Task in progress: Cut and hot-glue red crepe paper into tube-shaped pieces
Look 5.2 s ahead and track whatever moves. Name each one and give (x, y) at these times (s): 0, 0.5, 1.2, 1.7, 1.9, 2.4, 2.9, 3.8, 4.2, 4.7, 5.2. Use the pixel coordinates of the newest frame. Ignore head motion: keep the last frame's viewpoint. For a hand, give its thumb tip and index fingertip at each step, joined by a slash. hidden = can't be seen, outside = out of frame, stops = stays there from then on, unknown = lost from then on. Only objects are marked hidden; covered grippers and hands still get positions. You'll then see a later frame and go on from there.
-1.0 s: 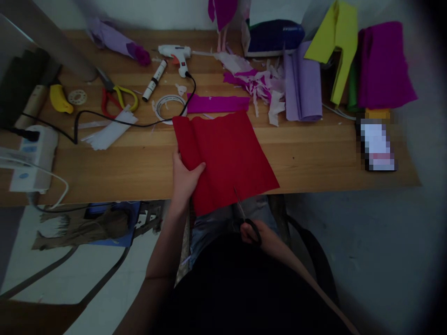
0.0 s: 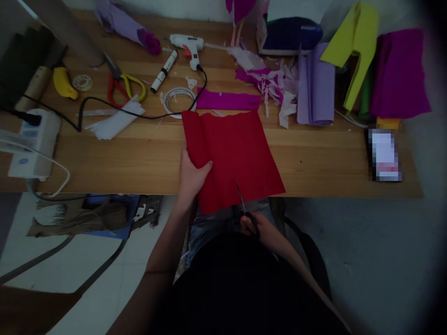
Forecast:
black-handled scissors: (245, 211) (246, 212) (244, 205) (244, 205) (244, 204) (241, 200) (242, 202) (242, 206) (241, 207) (246, 221) (243, 204)
red crepe paper roll: (221, 161) (221, 160) (221, 161) (221, 161) (221, 160) (220, 161) (220, 162) (221, 161) (223, 162) (215, 154) (217, 156)
left hand: (211, 162)/(195, 144) (211, 163)/(196, 146) (211, 163)/(197, 148) (210, 163)/(196, 148) (211, 163)/(196, 147) (210, 163)/(196, 148) (203, 165)/(202, 150) (216, 173)/(210, 168) (224, 177)/(210, 167) (225, 175)/(206, 159) (227, 175)/(209, 158)
right hand: (237, 216)/(248, 232) (238, 215)/(249, 231) (234, 208)/(245, 224) (235, 208)/(247, 225) (236, 208)/(247, 225) (232, 203)/(242, 221) (233, 205)/(242, 224) (233, 208)/(240, 228) (230, 211)/(239, 227) (248, 231)/(246, 243) (245, 209)/(244, 227)

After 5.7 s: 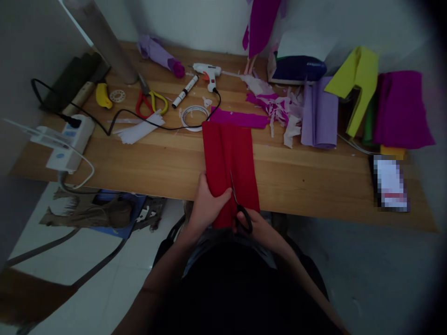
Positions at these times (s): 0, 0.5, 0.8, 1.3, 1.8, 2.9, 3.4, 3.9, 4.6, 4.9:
black-handled scissors: (239, 207) (240, 206) (241, 205) (244, 208) (244, 206) (241, 203) (240, 201) (235, 202) (235, 193) (235, 193)
left hand: (229, 187)/(215, 172) (231, 188)/(217, 174) (232, 187)/(218, 175) (235, 190)/(220, 175) (235, 187)/(219, 175) (232, 187)/(225, 182) (230, 186)/(223, 181) (227, 186)/(219, 183) (229, 188)/(222, 187) (231, 187)/(223, 188)
right hand: (235, 210)/(235, 228) (238, 211)/(239, 226) (239, 213)/(240, 228) (243, 213)/(239, 227) (243, 211)/(243, 229) (238, 209)/(238, 222) (237, 207)/(241, 222) (233, 208)/(234, 221) (232, 197)/(232, 212) (231, 196)/(234, 212)

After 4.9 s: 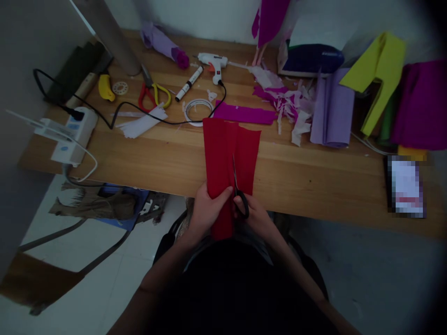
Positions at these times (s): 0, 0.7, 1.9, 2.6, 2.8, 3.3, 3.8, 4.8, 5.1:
black-handled scissors: (237, 192) (239, 189) (248, 178) (250, 177) (251, 177) (259, 174) (258, 173) (338, 182) (339, 176)
red crepe paper roll: (219, 175) (219, 181) (226, 186) (227, 188) (227, 189) (231, 195) (230, 195) (248, 106) (249, 104)
left hand: (234, 186)/(226, 186) (234, 192)/(226, 190) (238, 198)/(236, 192) (240, 200)/(235, 191) (241, 199)/(235, 191) (244, 206)/(240, 194) (243, 207)/(240, 195) (261, 103)/(256, 101) (255, 109)/(254, 99)
right hand: (234, 195)/(236, 211) (236, 193)/(236, 208) (246, 178)/(241, 196) (247, 179)/(243, 197) (246, 178)/(244, 196) (255, 174)/(249, 191) (255, 173)/(251, 192) (337, 187)/(337, 188) (339, 181)/(340, 183)

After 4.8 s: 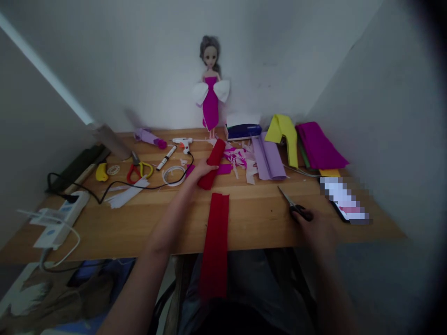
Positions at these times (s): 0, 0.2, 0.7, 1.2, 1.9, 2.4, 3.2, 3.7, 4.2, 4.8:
black-handled scissors: (294, 207) (293, 201) stops
red crepe paper strip: (216, 245) (216, 245) (218, 250) (217, 242) (209, 210) (207, 219) (208, 220) (211, 224) (210, 225) (215, 225)
left hand: (217, 161)/(215, 160) (214, 166)/(213, 160) (216, 202)/(220, 194) (208, 186)/(208, 191) (210, 180)/(220, 190) (219, 190)/(222, 188) (218, 191)/(222, 191) (221, 193)/(224, 195) (220, 195)/(222, 197) (219, 191)/(229, 196)
right hand: (295, 211)/(299, 212) (295, 206)/(300, 206) (296, 200)/(298, 196) (226, 197)/(222, 197) (234, 182)/(236, 180) (227, 192)/(229, 188) (224, 189)/(230, 186) (224, 188)/(230, 189) (223, 189)/(232, 188) (225, 190)/(232, 182)

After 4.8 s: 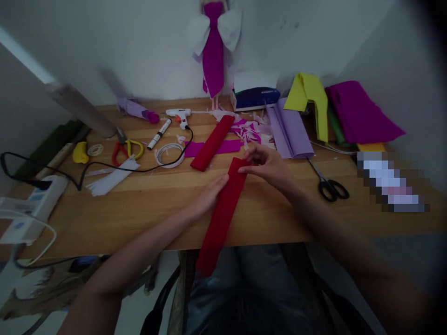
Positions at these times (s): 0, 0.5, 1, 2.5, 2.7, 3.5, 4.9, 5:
red crepe paper strip: (222, 215) (218, 212) (224, 210) (262, 223) (250, 213) (238, 222) (208, 206) (204, 204)
left hand: (229, 174)/(241, 180) (232, 179)/(244, 191) (241, 196)/(240, 187) (219, 211)/(211, 178) (234, 236)/(246, 228) (242, 239)/(246, 248) (233, 230)/(229, 223) (231, 229)/(226, 224)
right hand: (237, 172)/(245, 161) (250, 176)/(255, 173) (247, 162)/(249, 163) (302, 270)/(275, 273) unknown

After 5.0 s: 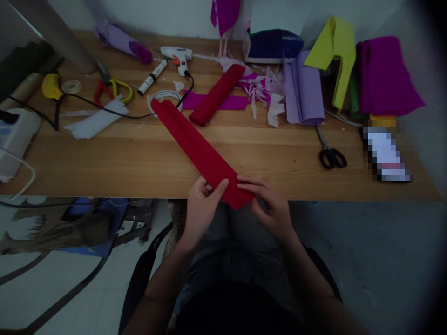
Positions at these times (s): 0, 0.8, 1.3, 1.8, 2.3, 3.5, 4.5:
red crepe paper strip: (202, 153) (181, 158) (180, 165) (179, 159) (182, 160) (137, 239) (233, 216)
left hand: (229, 179)/(224, 176) (219, 179)/(215, 188) (227, 183)/(229, 191) (231, 184)/(232, 195) (229, 184)/(225, 195) (218, 191)/(220, 182) (224, 169)/(233, 160)
right hand: (251, 199)/(236, 186) (244, 194)/(247, 195) (245, 191)/(248, 197) (244, 195)/(247, 198) (244, 194)/(248, 196) (268, 186)/(252, 196) (242, 180)/(239, 170)

